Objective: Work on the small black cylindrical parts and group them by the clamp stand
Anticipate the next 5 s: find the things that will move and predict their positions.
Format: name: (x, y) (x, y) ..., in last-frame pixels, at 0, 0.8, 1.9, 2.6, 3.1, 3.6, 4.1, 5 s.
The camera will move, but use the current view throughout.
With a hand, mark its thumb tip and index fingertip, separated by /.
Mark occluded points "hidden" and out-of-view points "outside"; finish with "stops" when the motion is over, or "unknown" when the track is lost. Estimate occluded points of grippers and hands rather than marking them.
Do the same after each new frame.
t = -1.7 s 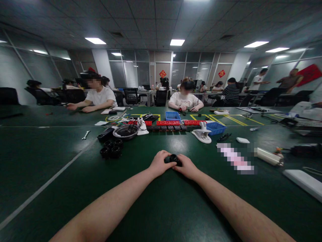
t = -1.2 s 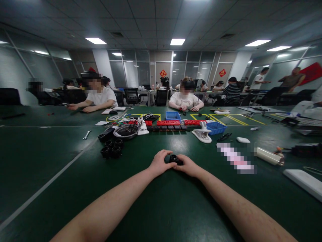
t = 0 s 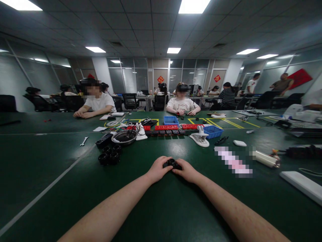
left hand: (172, 167)/(174, 158) (172, 167)/(175, 158) (173, 168)/(170, 163) (173, 170)/(173, 163) (173, 169)/(169, 163) (175, 173)/(174, 164) stops

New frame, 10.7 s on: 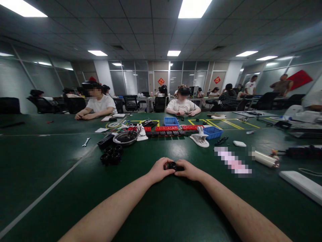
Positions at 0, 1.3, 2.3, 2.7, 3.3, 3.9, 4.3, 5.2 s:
right hand: (175, 174)/(174, 170) (175, 173)/(172, 168) (174, 175)/(171, 165) (176, 173)/(172, 169) (170, 173)/(176, 168) (175, 174)/(172, 169) (173, 174)/(176, 169) (175, 173)/(171, 169)

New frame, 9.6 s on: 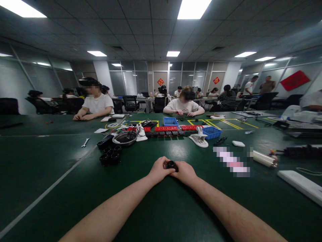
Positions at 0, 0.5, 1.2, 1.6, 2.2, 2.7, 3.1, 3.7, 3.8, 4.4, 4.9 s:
left hand: (174, 171)/(170, 164) (174, 173)/(175, 163) (174, 173)/(172, 164) (173, 173)/(172, 164) (172, 177)/(171, 166) (172, 176)/(169, 166) (173, 176)/(172, 162) (172, 172)/(172, 164) (172, 173)/(171, 164) (172, 170)/(172, 162) (173, 170)/(172, 163)
right hand: (170, 172)/(175, 170) (177, 175)/(173, 169) (172, 175)/(176, 171) (173, 177)/(170, 164) (172, 177)/(169, 170) (169, 179)/(170, 168) (171, 176)/(169, 163) (174, 175)/(173, 169) (173, 176)/(175, 170) (172, 176)/(170, 165) (173, 172)/(174, 168)

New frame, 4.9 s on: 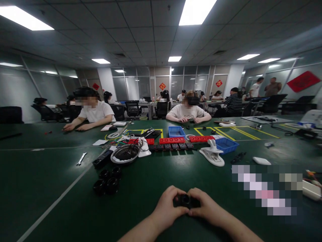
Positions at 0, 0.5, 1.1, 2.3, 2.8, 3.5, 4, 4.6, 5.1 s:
small black cylindrical part: (185, 201) (183, 201) (183, 203) (183, 200) (183, 202) (183, 199) (181, 191) stops
left hand: (187, 212)/(186, 198) (185, 211)/(184, 195) (186, 215)/(183, 198) (186, 209)/(182, 196) (185, 212)/(186, 197) (187, 206)/(183, 195) (184, 199)/(182, 188) (185, 200)/(184, 189) (184, 200)/(182, 186)
right hand: (188, 214)/(188, 205) (183, 219)/(178, 195) (183, 216)/(187, 205) (184, 208)/(188, 203) (189, 216)/(185, 206) (185, 209)/(189, 202) (182, 210)/(180, 190) (185, 203)/(183, 194) (182, 210)/(178, 188)

